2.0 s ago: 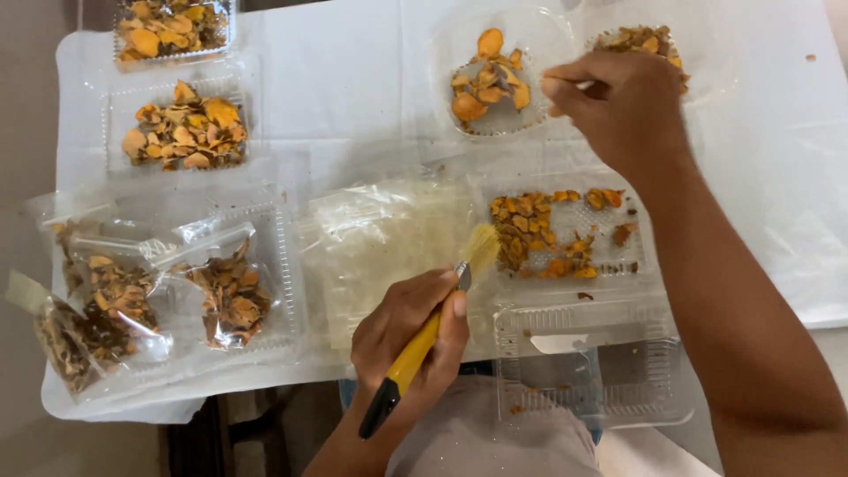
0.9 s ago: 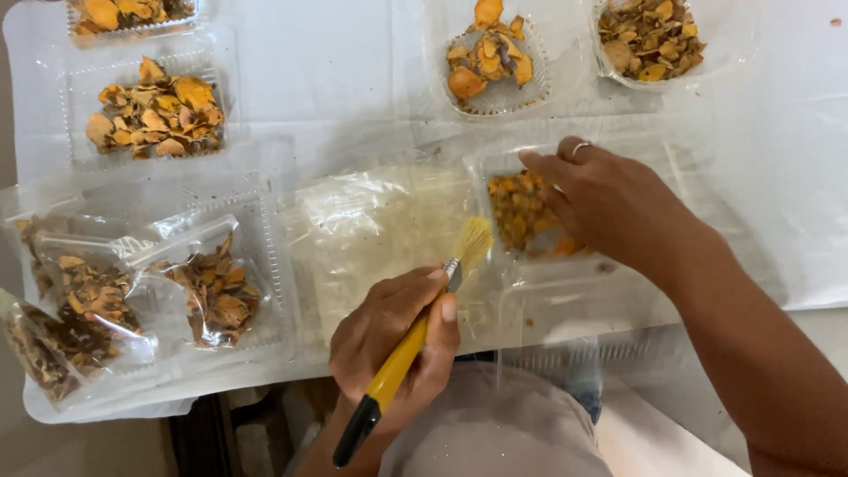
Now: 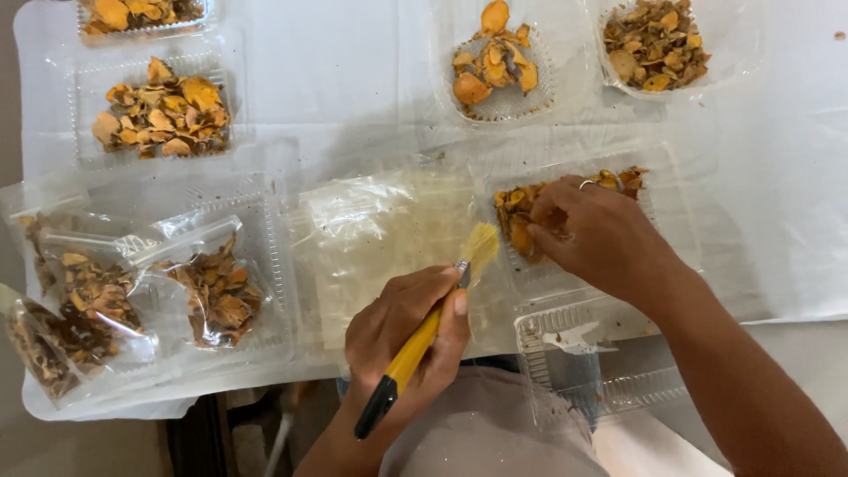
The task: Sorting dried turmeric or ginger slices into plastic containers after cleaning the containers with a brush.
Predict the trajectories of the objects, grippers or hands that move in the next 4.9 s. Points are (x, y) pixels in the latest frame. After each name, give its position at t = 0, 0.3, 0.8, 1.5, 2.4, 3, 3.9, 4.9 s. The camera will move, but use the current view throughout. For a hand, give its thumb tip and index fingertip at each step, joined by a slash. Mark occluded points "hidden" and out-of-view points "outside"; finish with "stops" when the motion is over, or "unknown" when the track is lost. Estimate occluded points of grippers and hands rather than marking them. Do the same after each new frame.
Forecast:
yellow-handled brush: (424, 334) (439, 335) (528, 340) (499, 373) (418, 366) (437, 353) (510, 372) (427, 364)
large dried turmeric slice: (522, 238) (529, 242) (588, 250) (631, 264) hidden hidden hidden hidden
dried turmeric slice: hidden hidden hidden hidden hidden (558, 248) (602, 264) hidden
left hand: (458, 300)/(450, 277) (474, 301)/(467, 279) (556, 313)/(550, 299) (538, 336)/(528, 327) (453, 329)/(446, 310) (470, 317)/(466, 298) (547, 347)/(542, 323) (461, 327)/(457, 308)
right hand: (535, 234)/(543, 225) (534, 243)/(534, 225) (599, 253)/(595, 235) (639, 267)/(627, 248) (557, 188)/(544, 184) (567, 249)/(557, 239) (601, 280)/(609, 264) (533, 216)/(538, 196)

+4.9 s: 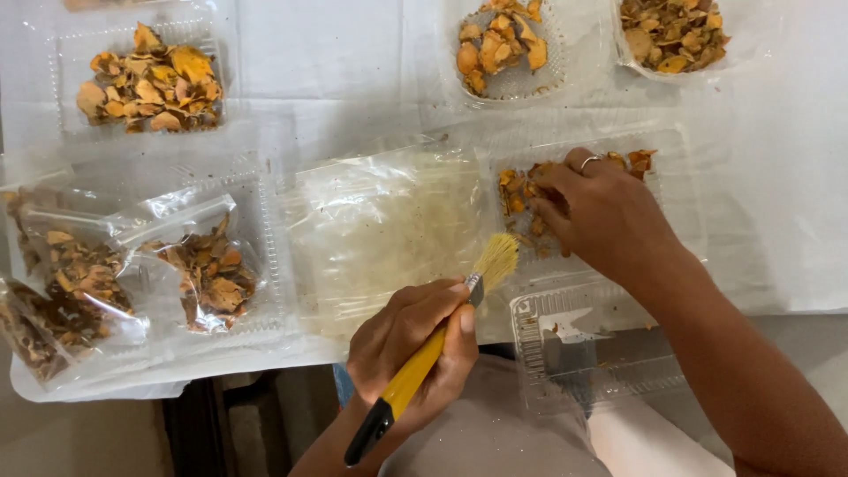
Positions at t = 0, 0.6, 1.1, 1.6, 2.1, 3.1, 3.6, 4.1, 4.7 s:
yellow-handled brush: (429, 351) (486, 351) (506, 345) (447, 358) (459, 346) (488, 351) (473, 345) (517, 343) (481, 342)
round orange turmeric slice: hidden (589, 244) (611, 252) (478, 84) stops
dried turmeric slice: hidden hidden hidden hidden (586, 210) (564, 40) hidden hidden hidden
dried turmeric slice: hidden hidden hidden hidden hidden hidden hidden (593, 240) (605, 72)
left hand: (465, 314)/(461, 294) (522, 314)/(518, 302) (539, 322)/(535, 304) (477, 320)/(474, 304) (487, 316)/(485, 301) (520, 312)/(515, 301) (500, 307)/(497, 294) (546, 312)/(539, 292) (512, 302)/(508, 288)
right hand: (537, 202)/(543, 181) (590, 261)/(594, 246) (606, 267)/(614, 255) (582, 105)/(574, 72) (596, 223)/(594, 211) (582, 62)/(589, 46) (565, 249)/(562, 222) (587, 247)/(581, 245) (604, 68)/(634, 93)

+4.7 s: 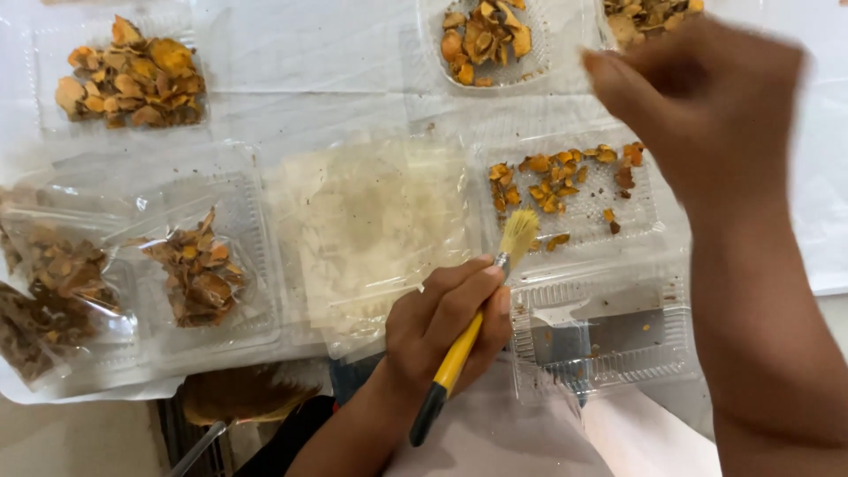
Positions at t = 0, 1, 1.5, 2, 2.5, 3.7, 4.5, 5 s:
yellow-handled brush: (469, 331) (451, 324) (492, 324) (468, 322) (453, 319) (501, 292) (445, 311) (450, 309)
clear hinged plastic container: (587, 262) (587, 262) (587, 262) (587, 262) (579, 219) stops
dried turmeric slice: hidden (545, 205) (562, 245) hidden hidden hidden hidden hidden
left hand: (499, 290)/(495, 276) (478, 288)/(472, 271) (522, 288)/(516, 275) (492, 286)/(488, 272) (484, 282)/(477, 265) (529, 267)/(526, 246) (481, 274)/(467, 260) (482, 273)/(472, 257)
right hand: (587, 55)/(618, 79) (547, 203)/(548, 189) (572, 249)/(567, 224) (562, 73)/(585, 68) (569, 149)/(555, 118) (610, 204)/(606, 191) (534, 175)/(549, 107) (541, 160)/(545, 148)

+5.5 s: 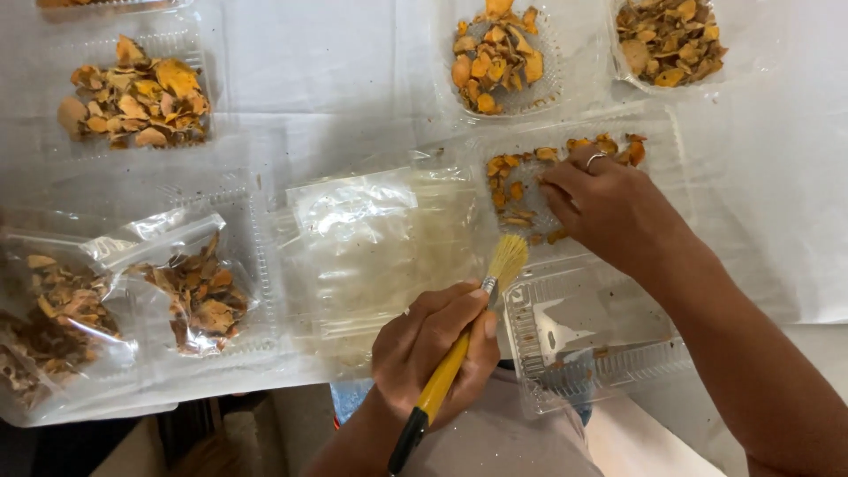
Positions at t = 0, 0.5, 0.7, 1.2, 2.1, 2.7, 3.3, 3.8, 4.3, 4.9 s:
yellow-handled brush: (454, 354) (517, 329) (530, 359) (451, 358) (434, 361) (521, 354) (460, 365) (451, 369) (450, 370) (515, 348)
dried turmeric slice: hidden (589, 238) (606, 219) (537, 73) hidden hidden hidden hidden hidden hidden
dried turmeric slice: hidden hidden hidden hidden (545, 198) (586, 222) (567, 51) hidden hidden hidden
dried turmeric slice: hidden hidden hidden hidden hidden hidden hidden hidden (564, 209) (585, 229)
left hand: (488, 315)/(477, 298) (546, 299)/(538, 285) (562, 320)/(559, 330) (486, 316)/(474, 294) (468, 318)/(459, 301) (552, 319)/(550, 324) (493, 333)/(485, 312) (486, 332)/(478, 315) (486, 315)/(479, 304) (551, 309)/(552, 319)
right hand: (547, 190)/(547, 180) (589, 251)/(589, 229) (589, 256)/(592, 240) (554, 78)/(584, 93) (556, 205)/(548, 195) (586, 230)/(591, 212) (563, 61)/(564, 26) (530, 184)/(532, 164) (574, 211)/(576, 196) (590, 235)/(594, 217)

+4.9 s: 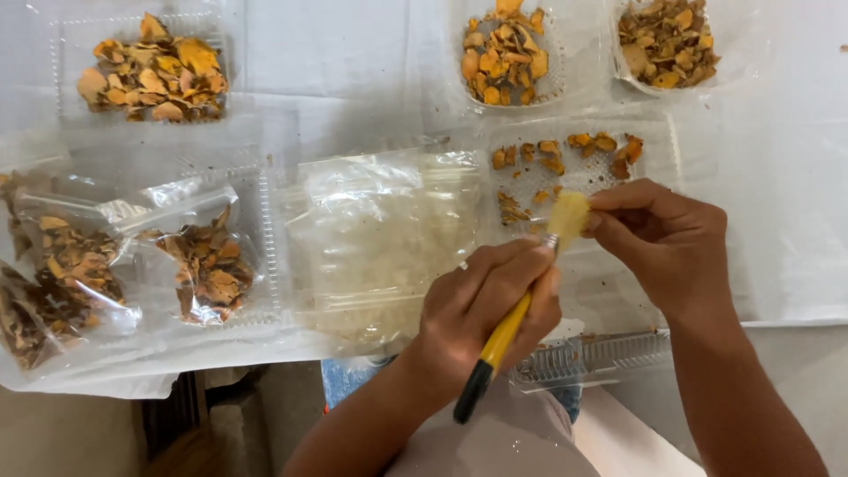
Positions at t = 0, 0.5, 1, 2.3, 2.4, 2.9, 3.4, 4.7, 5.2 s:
yellow-handled brush: (517, 311) (455, 314) (505, 297) (513, 319) (507, 332) (469, 315) (467, 310) (431, 321) (449, 313)
dried turmeric slice: (584, 215) (531, 42) hidden hidden hidden hidden hidden hidden hidden
dark curled turmeric pieces: (625, 156) (625, 156) hidden (607, 147) (609, 66) hidden hidden hidden hidden
left hand: (553, 274)/(553, 284) (486, 285)/(480, 268) (527, 276)/(519, 256) (543, 300)/(534, 281) (542, 306)/(533, 286) (504, 282)/(493, 266) (501, 281)/(494, 264) (466, 279)/(457, 260) (481, 279)/(473, 264)
right hand: (589, 220)/(593, 203) (531, 47)/(539, 22) (598, 191)/(601, 148) (633, 151)/(614, 129) (630, 54)/(625, 33) (553, 199)/(567, 139) (569, 179)/(564, 170) (539, 243)/(538, 162) (555, 213)/(552, 202)

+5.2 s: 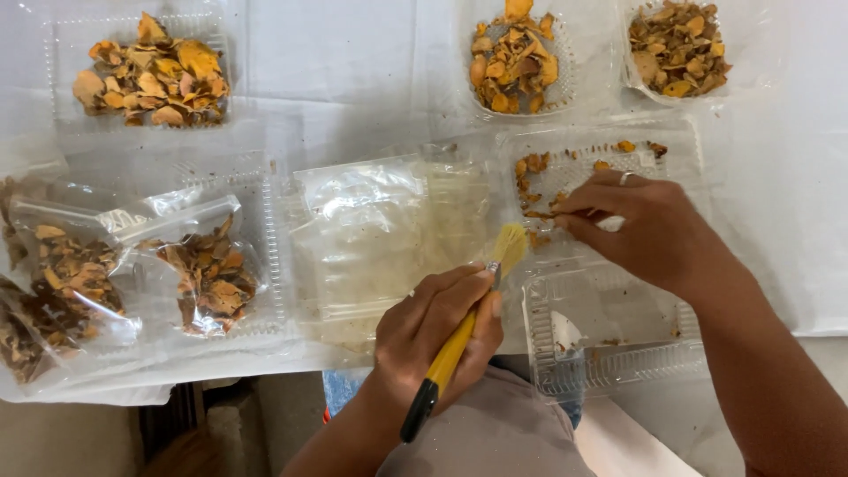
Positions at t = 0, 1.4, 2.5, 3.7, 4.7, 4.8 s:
yellow-handled brush: (461, 334) (563, 314) (438, 344) (523, 298) (516, 321) (513, 331)
thin dried turmeric slice: (541, 213) (640, 174) hidden hidden hidden hidden
dried turmeric slice: hidden hidden hidden (598, 212) (623, 92) (563, 42)
left hand: (493, 299)/(486, 283) (592, 289)/(582, 273) (467, 314)/(459, 291) (560, 265)/(552, 250) (550, 285)/(544, 269) (543, 297)/(541, 282)
right hand: (563, 225)/(560, 214) (645, 192)/(652, 183) (558, 204)/(533, 159) (613, 223)/(602, 190) (630, 77)/(642, 59) (593, 39)/(592, 28)

